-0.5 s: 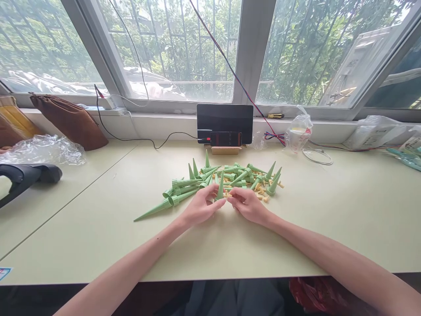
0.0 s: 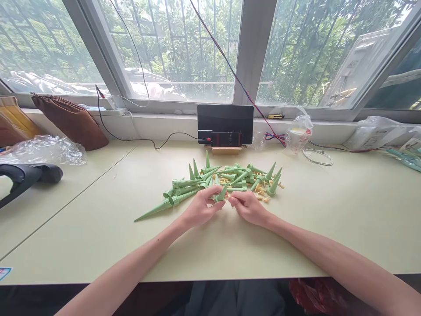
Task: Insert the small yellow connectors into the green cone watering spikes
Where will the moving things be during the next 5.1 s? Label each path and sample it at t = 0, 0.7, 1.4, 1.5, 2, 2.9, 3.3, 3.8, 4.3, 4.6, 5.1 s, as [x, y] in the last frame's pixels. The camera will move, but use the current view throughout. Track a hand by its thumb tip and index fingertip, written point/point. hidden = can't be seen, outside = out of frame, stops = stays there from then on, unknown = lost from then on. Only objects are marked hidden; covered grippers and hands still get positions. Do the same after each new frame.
left hand: [227, 202]/[230, 199] [229, 201]/[229, 200] [231, 203]/[232, 201] [232, 204]/[232, 202] [229, 205]/[230, 208] [230, 203]/[232, 200] [230, 204]/[231, 201] [229, 205]/[232, 201] [230, 204]/[232, 199] stops
right hand: [230, 198]/[240, 208] [227, 200]/[230, 209] [228, 203]/[231, 211] [228, 204]/[232, 212] [229, 207]/[234, 214] [228, 204]/[231, 210] [229, 204]/[235, 212] [229, 204]/[235, 212] [230, 199]/[232, 210] stops

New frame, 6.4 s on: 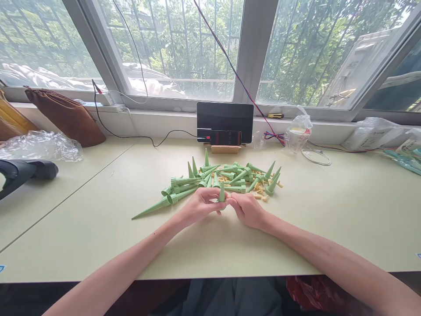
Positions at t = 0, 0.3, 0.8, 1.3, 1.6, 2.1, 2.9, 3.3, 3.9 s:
left hand: [229, 206]/[229, 206] [229, 205]/[230, 204] [228, 205]/[232, 203] [228, 205]/[231, 203] [229, 201]/[232, 196] [230, 202]/[233, 195] [227, 203]/[230, 196] [225, 200]/[225, 189] [224, 202]/[224, 191]
right hand: [230, 200]/[239, 209] [231, 200]/[238, 210] [230, 200]/[238, 210] [230, 199]/[238, 210] [232, 194]/[237, 208] [236, 187]/[231, 190] [238, 190]/[233, 193] [241, 186]/[233, 189] [240, 185]/[233, 186]

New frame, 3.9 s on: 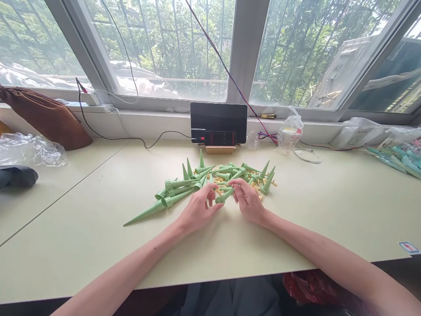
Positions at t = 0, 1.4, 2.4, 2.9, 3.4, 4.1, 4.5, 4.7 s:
green cone watering spike: [225, 196] [274, 193] [270, 184] [277, 168] [273, 175] [274, 172] stops
left hand: [221, 204]/[220, 192] [217, 201]/[219, 198] [217, 202]/[220, 201] stops
right hand: [236, 186]/[229, 187] [271, 181]/[279, 184] [282, 174]/[286, 180] [288, 156]/[288, 162] [276, 163]/[279, 168] [232, 190]/[233, 189] [234, 194]/[238, 192] [235, 193]/[239, 195]

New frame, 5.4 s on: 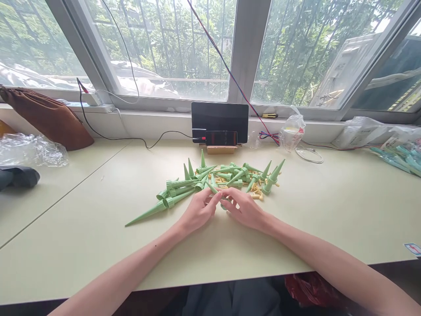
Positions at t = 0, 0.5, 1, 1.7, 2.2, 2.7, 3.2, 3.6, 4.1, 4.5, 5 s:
green cone watering spike: [216, 190] [206, 185] [208, 184] [209, 182] [209, 182] [212, 184] [218, 190] stops
small yellow connector: [251, 196] [251, 196] [251, 196] [251, 196] [251, 196] [248, 198] [249, 197] [240, 201] [225, 195] stops
left hand: [223, 194]/[224, 198] [205, 178]/[210, 186] [216, 184]/[213, 185] [214, 183]/[214, 192] [215, 184]/[215, 192] [217, 186]/[215, 196] [225, 193]/[220, 203] [226, 195]/[220, 202] [221, 189]/[224, 199] [219, 187]/[222, 197] [220, 189]/[219, 199]
right hand: [223, 202]/[216, 195] [239, 181]/[237, 182] [246, 178]/[243, 178] [248, 184]/[241, 185] [248, 181]/[240, 183] [246, 191]/[252, 196] [248, 200]/[255, 201] [243, 202]/[247, 205] [226, 197]/[226, 200] [226, 196]/[226, 199] [224, 198]/[223, 202]

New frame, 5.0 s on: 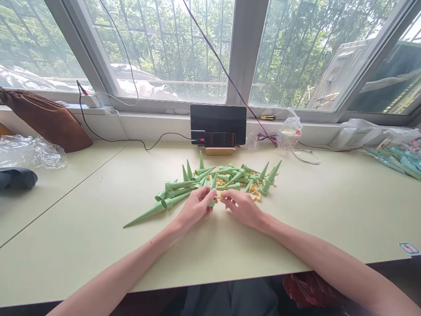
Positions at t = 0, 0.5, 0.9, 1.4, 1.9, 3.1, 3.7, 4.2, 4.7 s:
left hand: [218, 191]/[217, 200] [218, 191]/[218, 201] [219, 192]/[219, 202] [220, 194]/[218, 203] [220, 194]/[218, 201] [220, 193]/[218, 198] [223, 202]/[223, 193] [220, 202]/[222, 195] [220, 202]/[220, 197]
right hand: [223, 200]/[221, 203] [223, 198]/[222, 201] [223, 199]/[221, 202] [222, 200]/[222, 203] [223, 199]/[221, 195] [224, 198]/[222, 196] [225, 195]/[224, 189] [225, 196]/[222, 192] [225, 197]/[223, 196]

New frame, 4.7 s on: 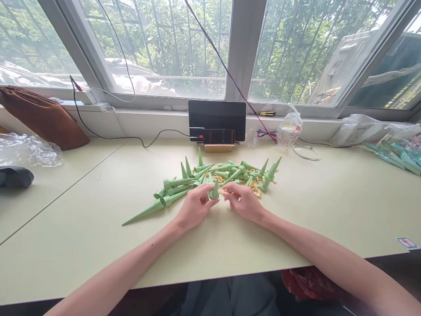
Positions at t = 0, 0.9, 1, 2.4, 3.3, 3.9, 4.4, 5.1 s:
right hand: [224, 194]/[222, 193] [226, 190]/[229, 203] [226, 189]/[230, 202] [223, 196]/[223, 202] [223, 195]/[221, 199] [222, 198]/[224, 205] [221, 199]/[225, 208] [221, 197]/[216, 195]

